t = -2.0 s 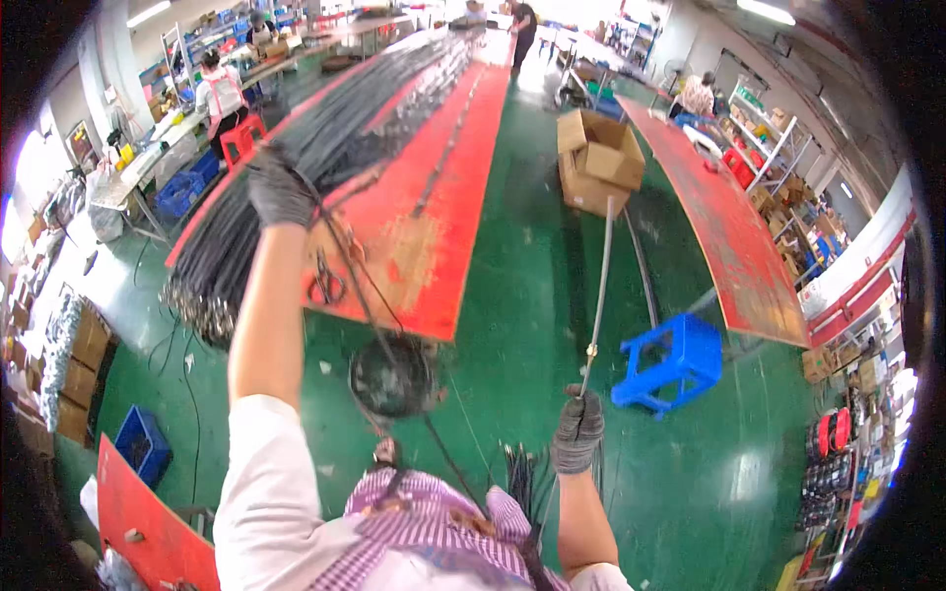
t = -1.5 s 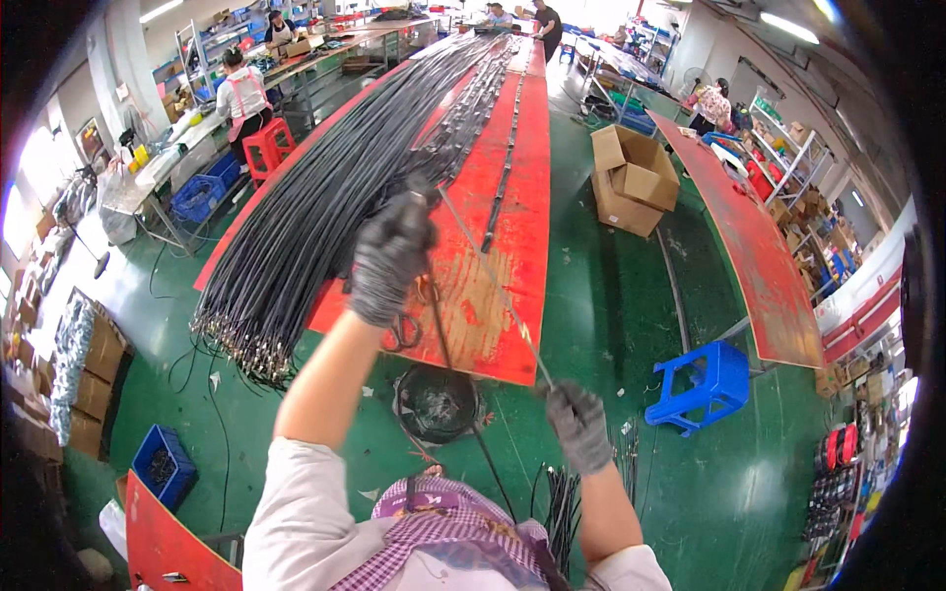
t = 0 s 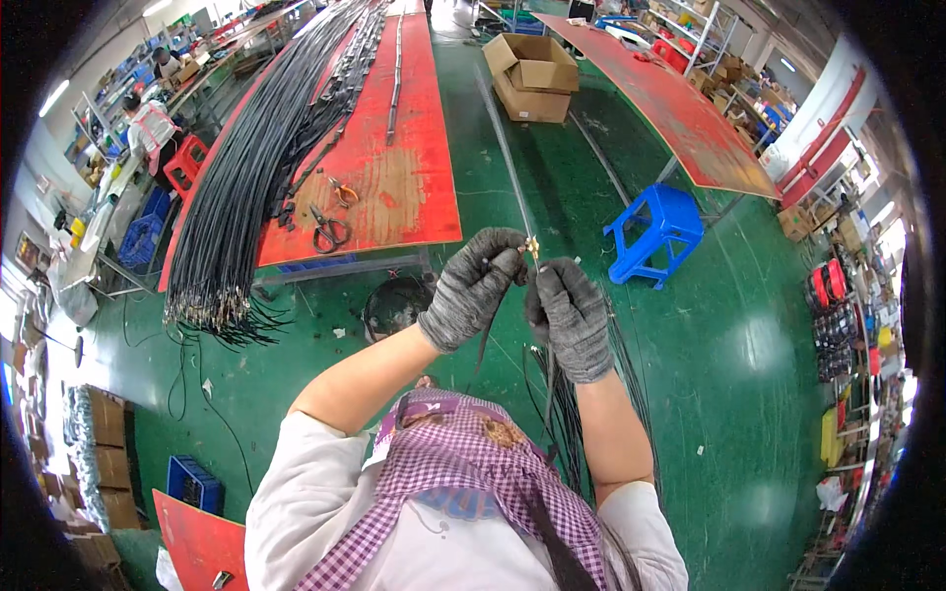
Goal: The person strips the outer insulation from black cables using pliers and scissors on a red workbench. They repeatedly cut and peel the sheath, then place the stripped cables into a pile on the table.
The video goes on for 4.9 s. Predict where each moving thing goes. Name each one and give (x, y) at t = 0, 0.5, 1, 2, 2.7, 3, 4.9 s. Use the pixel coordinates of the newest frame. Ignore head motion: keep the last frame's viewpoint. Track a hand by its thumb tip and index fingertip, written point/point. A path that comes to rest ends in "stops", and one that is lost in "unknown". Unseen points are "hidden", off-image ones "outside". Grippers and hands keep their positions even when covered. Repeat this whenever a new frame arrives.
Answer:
control cable with metal rod and brass fitting: (534, 248) (568, 298) (597, 270) (611, 244) (601, 237) (550, 238) (304, 211)
thin black cable: (489, 325) (521, 339) (553, 322) (596, 289) (579, 259) (533, 263) (328, 253)
left hand: (510, 254)/(520, 242) (546, 308)/(545, 299) (528, 295)/(531, 273) (590, 291)/(584, 246) (576, 276)/(587, 261) (533, 274)/(536, 245) (298, 208)/(304, 212)
right hand: (538, 289)/(535, 275) (566, 322)/(552, 295) (585, 289)/(580, 271) (599, 261)/(593, 249) (586, 259)/(581, 249) (537, 258)/(532, 255) (335, 285)/(336, 280)

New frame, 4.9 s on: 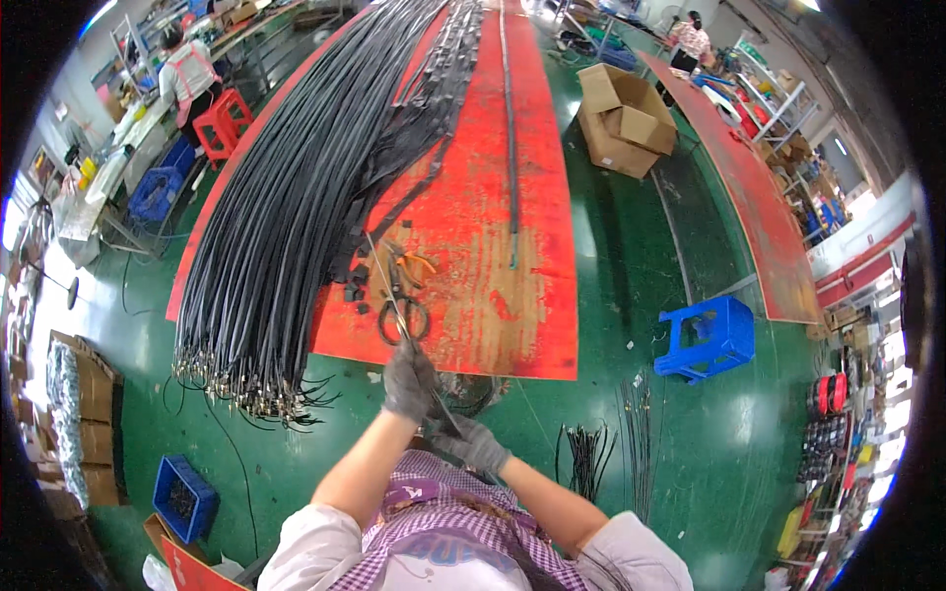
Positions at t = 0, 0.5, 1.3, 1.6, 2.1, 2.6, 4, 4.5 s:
control cable with metal rod and brass fitting: (404, 328) (465, 367) (412, 346) (413, 329) (423, 334) (483, 335) (464, 325) (404, 376)
thin black cable: (440, 406) (501, 407) (423, 407) (413, 382) (430, 397) (490, 394) (445, 377) (402, 412)
pull wire with green loop: (513, 251) (513, 251) (513, 251) (501, 334) (490, 312) (491, 368) (474, 313) (462, 312)
left hand: (404, 337)/(414, 350) (365, 227)/(374, 253) (412, 361)/(419, 370) (409, 341)/(415, 350) (420, 348)/(428, 355) (481, 346)/(490, 352) (460, 335)/(465, 342) (395, 385)/(398, 396)
right hand: (439, 438)/(435, 422) (553, 500)/(561, 492) (506, 304)/(509, 320) (504, 324)/(517, 338) (481, 346)/(487, 347) (481, 432)/(464, 415) (495, 319)/(484, 323) (464, 318)/(462, 311)

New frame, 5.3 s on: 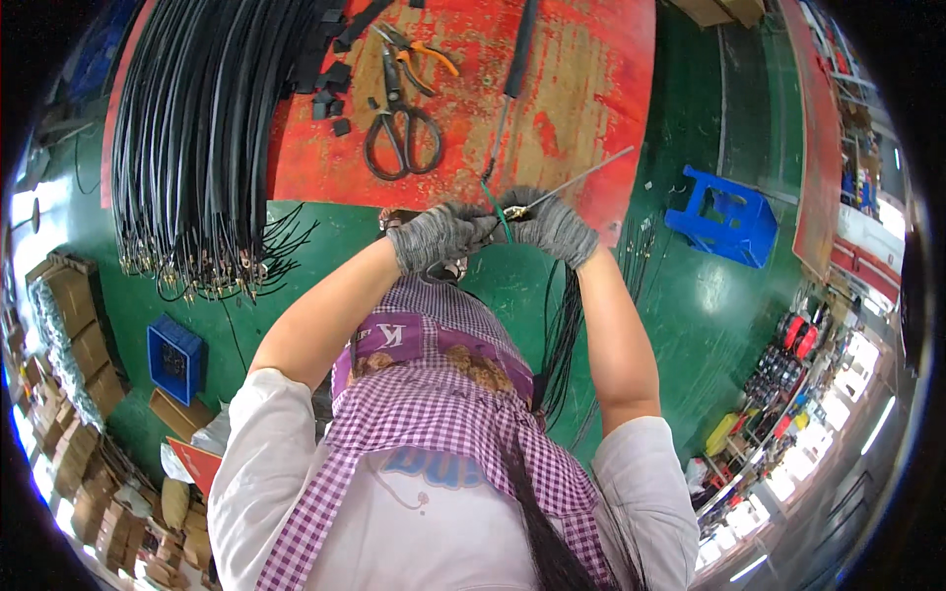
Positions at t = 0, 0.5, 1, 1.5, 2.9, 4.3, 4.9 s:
control cable with metal rod and brass fitting: (516, 213) (570, 301) (613, 335) (608, 346) (535, 171) (544, 96) (539, 85)
thin black cable: (485, 225) (544, 304) (586, 338) hidden (540, 269) (513, 180) hidden
long black sleeve: (522, 49) (522, 49) (522, 49) (522, 49) (537, 43) (540, 19) (530, 8)
pull wire with green loop: (495, 204) (552, 266) (612, 300) (613, 288) (525, 152) (538, 92) (538, 93)
left hand: (493, 224)/(497, 230) (546, 310)/(556, 298) (564, 352)/(579, 334) (554, 361)/(566, 350) (555, 53)/(543, 79) (558, 2)/(556, 16) outside/(542, 21)
right hand: (499, 235)/(500, 217) (563, 320)/(564, 287) (584, 362)/(589, 329) (589, 371)/(576, 350) (536, 184)/(517, 198) (542, 104)/(523, 113) (532, 95)/(536, 104)

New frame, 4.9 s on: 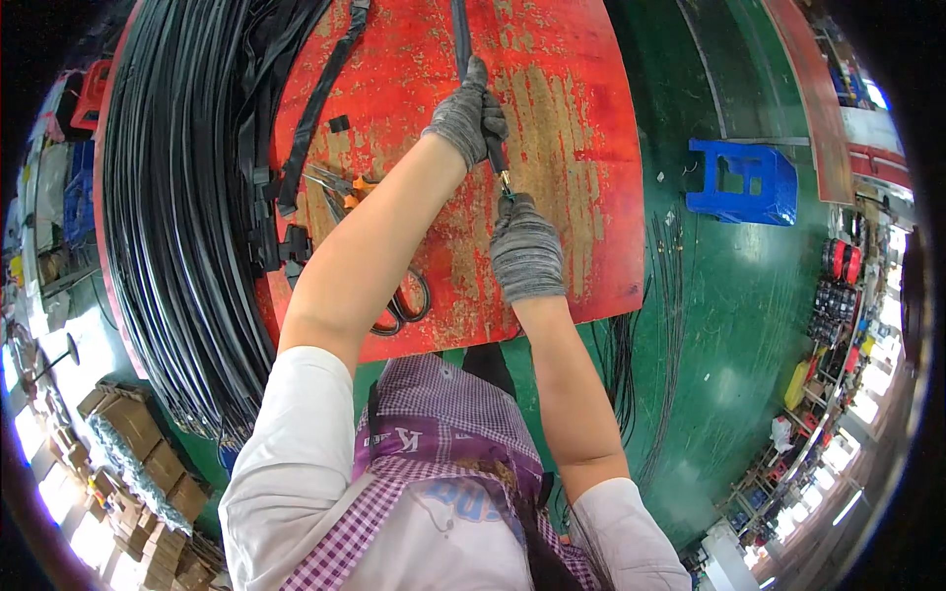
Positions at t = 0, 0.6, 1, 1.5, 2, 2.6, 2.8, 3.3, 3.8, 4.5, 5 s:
control cable with metal rod and brass fitting: (506, 182) (501, 256) (528, 246) (523, 349) (520, 332) (518, 315) (518, 309) (518, 307) (517, 332) (539, 353) (530, 326)
thin black cable: hidden hidden hidden hidden hidden (529, 311) hidden hidden hidden (545, 346) (534, 321)
long black sleeve: (467, 66) (478, 93) (531, 111) (469, 85) (451, 103) (482, 172) (491, 185) (478, 171) (488, 162) (556, 201) (552, 264)
orange-handled pliers: (355, 189) (355, 189) (355, 189) (355, 189) (363, 185) (551, 325) (538, 323) (531, 314) (542, 280) (569, 325) (568, 306)
left hand: (479, 58)/(480, 94) (491, 103)/(494, 145) (508, 139)/(527, 161) (523, 163)/(533, 176) (530, 232)/(534, 229) (526, 269)/(528, 235) (527, 268)/(527, 229) (526, 270)/(526, 231) (534, 267)/(529, 225) (529, 390)/(518, 370) (499, 350)/(491, 328)
right hand: (502, 201)/(510, 205) (500, 263)/(492, 271) (533, 252)/(519, 276) (513, 244)/(528, 236) (383, 200)/(393, 171) (548, 366)/(532, 334) (547, 359)/(524, 337) (540, 349)/(518, 332) (537, 304)/(532, 301) (558, 340)/(556, 345) (560, 317)/(553, 327)

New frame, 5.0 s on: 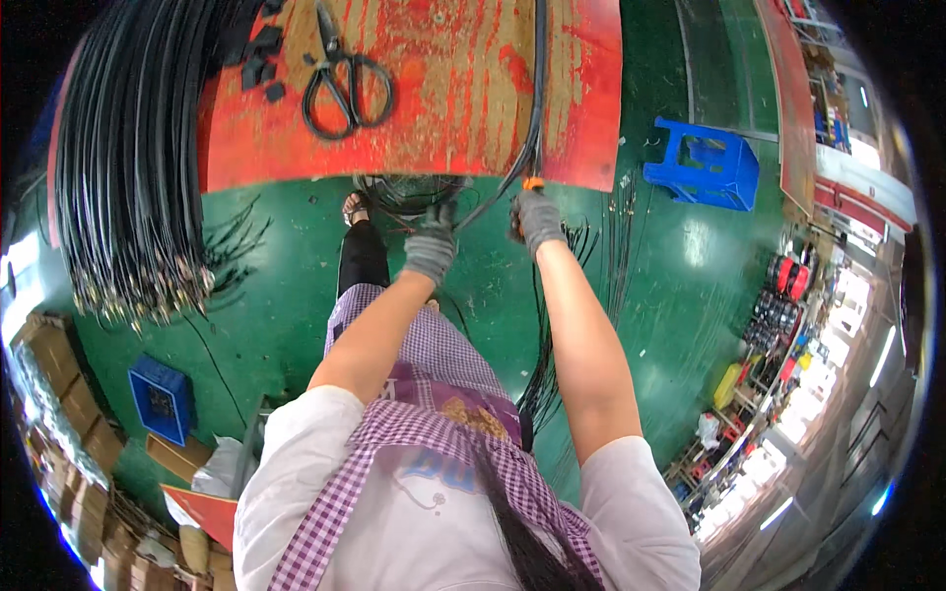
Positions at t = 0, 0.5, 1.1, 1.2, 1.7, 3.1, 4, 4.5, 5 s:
control cable with metal rod and brass fitting: (485, 208) (471, 235) (486, 232) (497, 235) (484, 241) (482, 196) (468, 230) (471, 242) (484, 205)
thin black cable: (491, 202) (474, 231) (489, 228) (498, 231) (485, 237) (484, 193) (470, 225) (473, 238) (486, 200)
long black sleeve: (540, 74) (540, 96) (541, 86) (539, 81) (541, 40) outside outside outside (541, 22)
orange-handled pliers: (534, 180) (534, 172) (532, 173) (530, 172) (528, 178) (513, 172) (518, 175) stops
left hand: (447, 231)/(441, 205) (441, 308)/(434, 303) (471, 305)/(465, 305) (494, 308)/(488, 313) (486, 339)/(486, 338) (484, 243)/(481, 237) (466, 281)/(466, 269) (474, 310)/(476, 311) (481, 257)/(478, 250)
right hand: (522, 196)/(513, 207) (515, 186)/(516, 188) (515, 185)/(516, 188) (514, 186)/(516, 188) (515, 187)/(512, 199) (499, 179)/(499, 186) (503, 189)/(505, 193) stops

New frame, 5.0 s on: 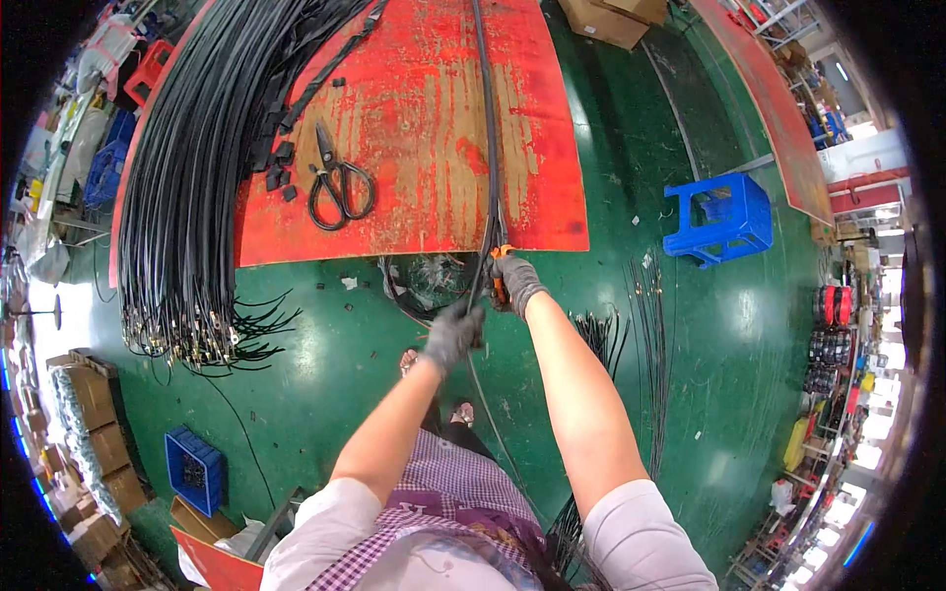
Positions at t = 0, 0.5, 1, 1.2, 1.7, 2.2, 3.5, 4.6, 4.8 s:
control cable with metal rod and brass fitting: (477, 288) (474, 339) (474, 283) (475, 306) (474, 336) (479, 296) (489, 332) (479, 311) (481, 311)
thin black cable: (479, 284) (477, 335) (478, 280) (476, 301) (477, 332) (480, 292) (491, 329) (482, 308) (484, 307)
long black sleeve: (489, 111) (490, 117) (490, 114) (490, 114) (491, 128) (493, 173) (492, 182) (482, 53) (481, 55)
left hand: (478, 337)/(477, 332) (470, 407)/(465, 413) (476, 309)/(477, 307) (486, 353)/(489, 347) (466, 395)/(462, 401) (488, 327)/(487, 333) (480, 389)/(474, 395) (482, 373)/(476, 371) (481, 372)/(476, 375)

